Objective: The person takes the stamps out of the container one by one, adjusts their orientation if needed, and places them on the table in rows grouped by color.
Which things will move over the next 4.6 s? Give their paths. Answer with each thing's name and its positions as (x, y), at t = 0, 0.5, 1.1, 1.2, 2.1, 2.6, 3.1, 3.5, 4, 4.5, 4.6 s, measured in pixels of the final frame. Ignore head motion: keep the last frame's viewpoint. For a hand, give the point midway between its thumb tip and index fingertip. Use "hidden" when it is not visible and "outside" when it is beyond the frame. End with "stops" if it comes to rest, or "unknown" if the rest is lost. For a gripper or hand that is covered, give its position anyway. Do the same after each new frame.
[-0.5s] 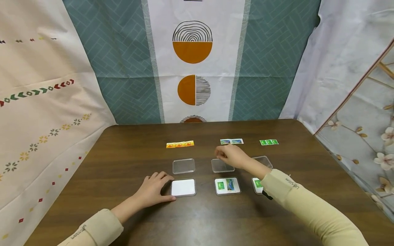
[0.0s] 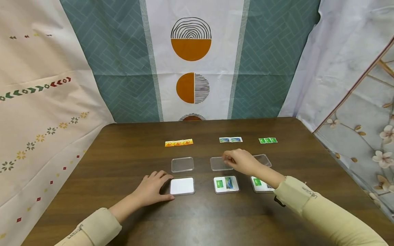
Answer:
left hand: (172, 187) (178, 187) (200, 180) (203, 179) (215, 184) stops
right hand: (222, 162) (228, 166) (228, 167) (228, 168) (223, 178) (221, 184) stops

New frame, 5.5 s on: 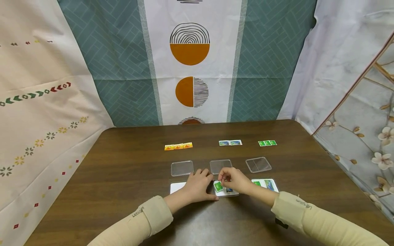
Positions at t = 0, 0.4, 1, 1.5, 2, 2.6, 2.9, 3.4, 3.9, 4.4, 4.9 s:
small green stamp: (219, 187) (220, 181) (224, 173) (227, 164) (233, 155) (243, 145) (248, 142) (252, 140) (254, 143) stops
right hand: (220, 183) (221, 179) (225, 171) (228, 161) (234, 153) (242, 143) (249, 139) (252, 137) (254, 141) (257, 141) (257, 141)

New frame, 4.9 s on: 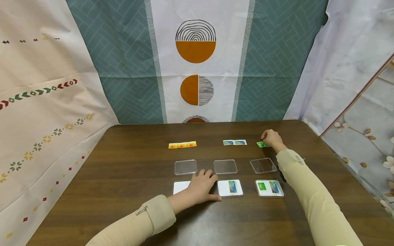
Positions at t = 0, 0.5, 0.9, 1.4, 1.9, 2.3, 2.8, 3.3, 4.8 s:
right hand: (263, 141) (259, 144) (258, 143) (259, 138) (259, 142) (256, 148) (250, 157) (242, 171) (231, 188)

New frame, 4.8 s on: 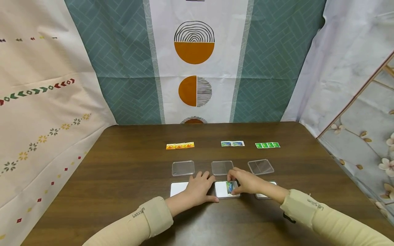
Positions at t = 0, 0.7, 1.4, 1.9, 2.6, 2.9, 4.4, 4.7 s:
blue-green landscape stamp: (230, 187) (230, 187) (229, 186) (231, 188) (230, 187) (228, 187) (229, 180) (231, 173)
right hand: (229, 189) (229, 187) (228, 188) (228, 186) (226, 184) (227, 185) (228, 183) (231, 177)

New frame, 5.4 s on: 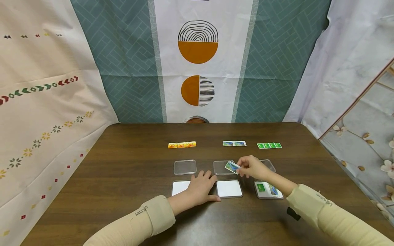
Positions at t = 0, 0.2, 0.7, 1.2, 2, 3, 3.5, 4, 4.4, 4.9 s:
blue-green landscape stamp: (233, 167) (232, 165) (230, 159) (227, 154) (221, 145) (220, 138) (218, 143) stops
right hand: (236, 172) (236, 169) (234, 163) (231, 156) (224, 145) (222, 135) (220, 140) (219, 140) (220, 141) (215, 145)

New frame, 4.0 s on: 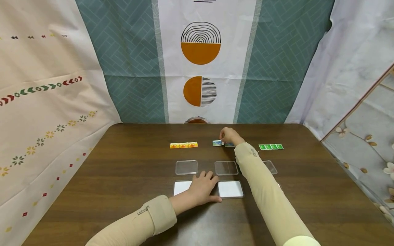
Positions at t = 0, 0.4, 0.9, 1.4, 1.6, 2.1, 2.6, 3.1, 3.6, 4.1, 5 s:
right hand: (221, 141) (222, 142) (217, 145) (218, 145) (218, 145) (218, 145) (220, 145) (229, 145) (235, 148) (244, 154) (267, 179)

